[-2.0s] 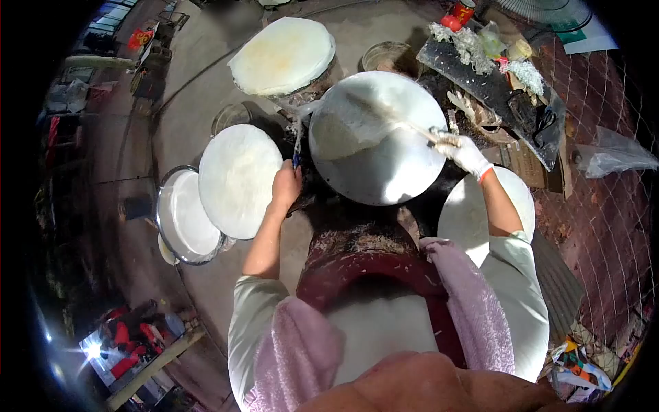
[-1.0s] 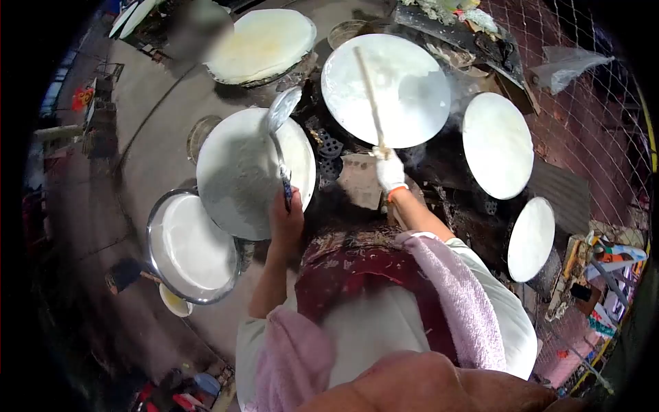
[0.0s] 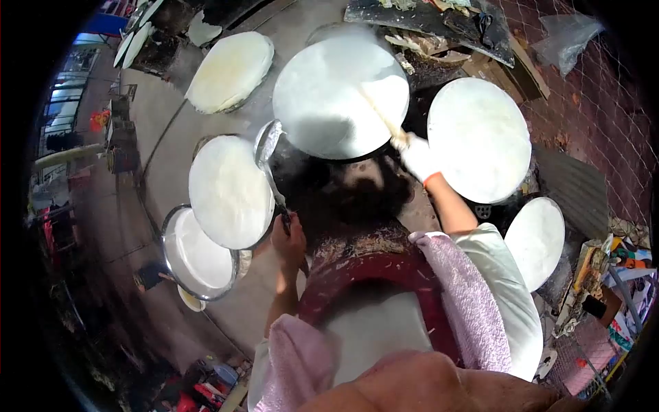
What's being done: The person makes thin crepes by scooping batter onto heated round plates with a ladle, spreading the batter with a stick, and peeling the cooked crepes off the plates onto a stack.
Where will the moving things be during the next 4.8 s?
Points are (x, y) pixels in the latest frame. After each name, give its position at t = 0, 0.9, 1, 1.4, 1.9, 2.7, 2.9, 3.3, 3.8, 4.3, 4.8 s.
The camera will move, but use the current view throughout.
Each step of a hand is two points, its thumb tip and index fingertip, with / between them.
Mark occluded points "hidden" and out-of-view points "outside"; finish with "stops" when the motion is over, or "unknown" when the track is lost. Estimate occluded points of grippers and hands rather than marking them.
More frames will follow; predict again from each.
metal ladle with blue grip: (273, 185) (314, 138) (319, 122) (345, 85) (318, 127) (397, 193) (437, 280) (468, 379) (512, 395) (508, 378) (518, 384)
wooden spreading stick: (386, 121) (401, 142) (409, 115) (402, 131) (341, 182) (389, 237) (459, 300) (418, 382) (449, 399) outside outside
thin round crepe: hidden hidden hidden hidden hidden (417, 389) (417, 389) (417, 389) (429, 403) outside (490, 400)
left hand: (292, 218)/(295, 222) (328, 171)/(328, 179) (329, 143)/(328, 153) (349, 100)/(343, 107) (326, 137)/(330, 138) (366, 208)/(370, 219) (418, 272)/(417, 286) (464, 376)/(457, 382) (508, 392)/(502, 397) (509, 375)/(502, 379) (516, 383)/(510, 386)
right hand: (395, 139)/(404, 142) (408, 161)/(407, 155) (417, 147)/(414, 141) (406, 176)/(408, 167) (340, 179)/(337, 173) (386, 257)/(401, 242) (426, 322)/(437, 321) (399, 392)/(411, 397) outside outside outside

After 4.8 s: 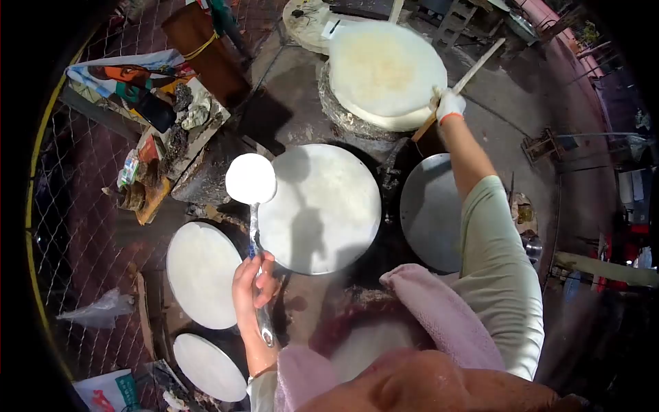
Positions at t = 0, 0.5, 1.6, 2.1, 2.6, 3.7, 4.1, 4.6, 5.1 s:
metal ladle with blue grip: (254, 232) (388, 224) (444, 199) (420, 252) (405, 278) (410, 238) (439, 288) (412, 311) (437, 319)
wooden spreading stick: (461, 84) (448, 98) (487, 213) (484, 213) (477, 201) (471, 189) (476, 247) (419, 253) (453, 251)
thin round crepe: (387, 70) (388, 86) (390, 93) stops
left hand: (254, 257)/(268, 256) (391, 255)/(401, 257) (450, 232)/(443, 230) (429, 283)/(425, 282) (419, 301)/(418, 303) (416, 265)/(408, 268) (439, 319)/(434, 319) (420, 337)/(415, 334) (440, 346)/(436, 342)
right hand: (435, 89)/(441, 88) (441, 106)/(452, 103) (486, 245)/(481, 240) (491, 246)/(491, 239) (492, 229)/(488, 221) (497, 207)/(490, 201) (507, 251)/(500, 245) (420, 271)/(417, 270) (460, 281)/(463, 278)

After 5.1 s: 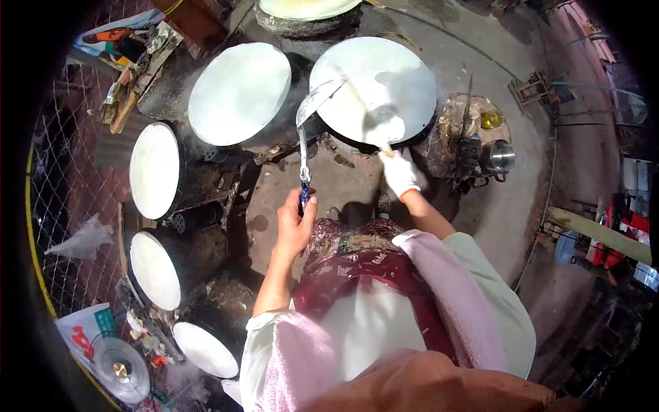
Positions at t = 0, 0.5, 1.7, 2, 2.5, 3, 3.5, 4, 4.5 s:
metal ladle with blue grip: (304, 154) (361, 139) (395, 96) (381, 94) (381, 80) (370, 107) (347, 116) (226, 233) (165, 310)
wooden spreading stick: (369, 118) (417, 100) (449, 110) (439, 105) (418, 116) (422, 117) (428, 96) (346, 154) (241, 135)
left hand: (314, 198)/(311, 193) (377, 180)/(371, 177) (403, 117)/(402, 123) (391, 110)/(390, 115) (386, 95)/(386, 99) (378, 115)/(377, 116) (343, 147)/(358, 144) (231, 248)/(239, 243) (172, 320)/(174, 313)
right hand: (381, 154)/(391, 157) (435, 132)/(441, 137) (456, 135)/(452, 130) (460, 133)/(454, 129) (424, 166)/(423, 160) (435, 152)/(433, 145) (444, 138)/(439, 133) (395, 183)/(393, 164) (268, 168)/(275, 150)

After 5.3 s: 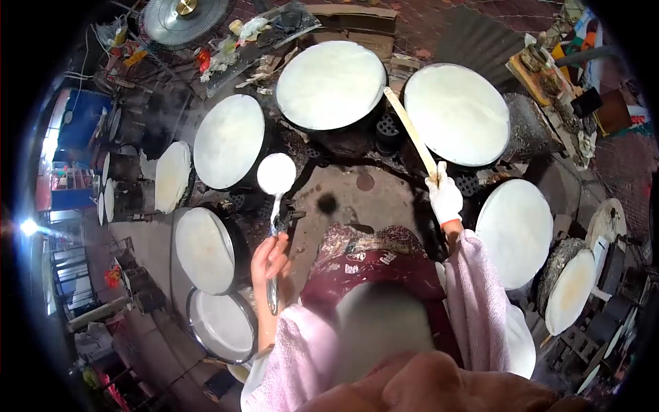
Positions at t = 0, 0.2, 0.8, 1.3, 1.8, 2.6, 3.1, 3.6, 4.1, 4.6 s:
metal ladle with blue grip: (275, 218) (246, 205) (197, 190) (201, 241) (200, 322) (207, 357) (190, 345) (195, 351) (196, 346) (190, 342)
wooden spreading stick: (415, 139) (401, 117) (363, 57) (313, 24) (137, 175) (189, 205) (195, 209) (154, 233) (118, 192) (158, 208)
thin round crepe: (331, 84) (331, 84) (331, 84) (319, 79) (179, 171) (209, 245) (205, 248) (189, 260) (158, 208) (158, 176)
left hand: (268, 238)/(282, 237) (241, 225)/(252, 221) (197, 212)/(205, 207) (206, 255)/(209, 245) (208, 332)/(208, 325) (216, 366)/(212, 358) (198, 357)/(197, 350) (202, 362)/(201, 355) (204, 354)/(202, 348) (194, 350)/(194, 343)
right hand: (429, 181)/(443, 162) (415, 157)/(429, 138) (355, 76)/(371, 72) (336, 58)/(340, 49) (157, 185)/(152, 178) (202, 220)/(201, 214) (207, 231)/(212, 223) (173, 251)/(169, 241) (121, 200)/(122, 198) (158, 193)/(155, 196)

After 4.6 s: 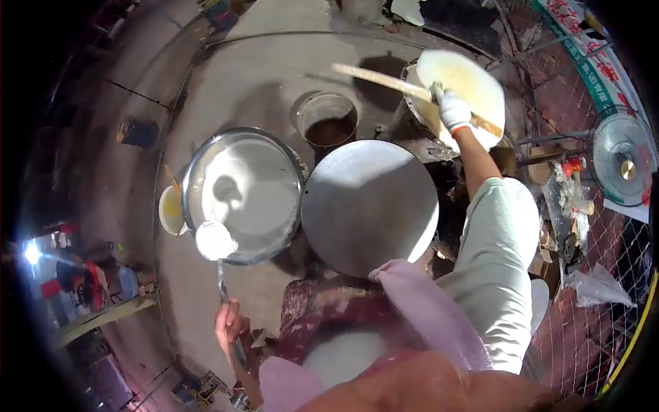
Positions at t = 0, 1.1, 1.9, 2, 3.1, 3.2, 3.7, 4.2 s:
metal ladle with blue grip: (221, 280) (265, 211) (219, 307) (167, 325) (375, 225) (385, 230) (310, 179) (278, 221)
wooden spreading stick: (414, 92) (338, 281) (266, 310) (268, 332) (423, 266) (431, 253) (410, 230) (393, 220)
thin round crepe: (463, 93) (457, 114) stops
left hand: (220, 304)/(232, 299) (259, 221)/(256, 222) (215, 303)/(220, 309) (163, 323)/(170, 334) (373, 232)/(373, 240) (389, 240)/(380, 245) (316, 223)/(316, 211) (274, 255)/(276, 256)
right hand: (444, 101)/(437, 88) (332, 328)/(348, 320) (284, 355)/(291, 341) (282, 360)/(289, 349) (399, 316)/(415, 306) (408, 304)/(426, 293) (393, 269)/(396, 262) (391, 274)/(404, 267)

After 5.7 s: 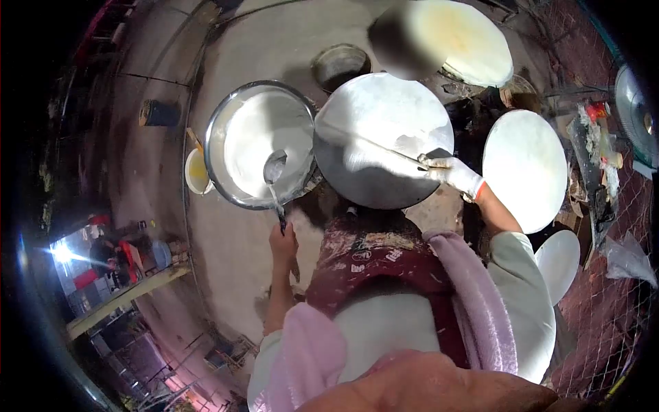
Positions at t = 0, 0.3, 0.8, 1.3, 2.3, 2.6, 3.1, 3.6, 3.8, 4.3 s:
metal ladle with blue grip: (277, 203) (279, 182) (308, 176) (286, 200) (236, 204) (235, 210) (237, 219) (371, 163) (377, 142) (357, 166)
wooden spreading stick: (386, 150) (382, 132) (384, 151) (348, 180) (366, 203) (425, 184) (431, 137) (433, 189) (434, 193) (402, 200)
left hand: (288, 222)/(291, 231) (289, 201)/(287, 208) (301, 201)/(294, 199) (285, 226)/(283, 228) (246, 216)/(247, 222) (246, 220)/(247, 227) (253, 234)/(254, 238) (367, 192)/(366, 187) (378, 161)/(377, 161) (364, 175)/(362, 183)
right hand: (430, 172)/(424, 167) (431, 148)/(423, 144) (432, 168)/(424, 161) (348, 218)/(347, 216) (390, 236)/(399, 232) (429, 204)/(436, 207) (446, 152)/(459, 137) (436, 230)/(436, 219) (436, 225)/(436, 215) (386, 231)/(389, 223)

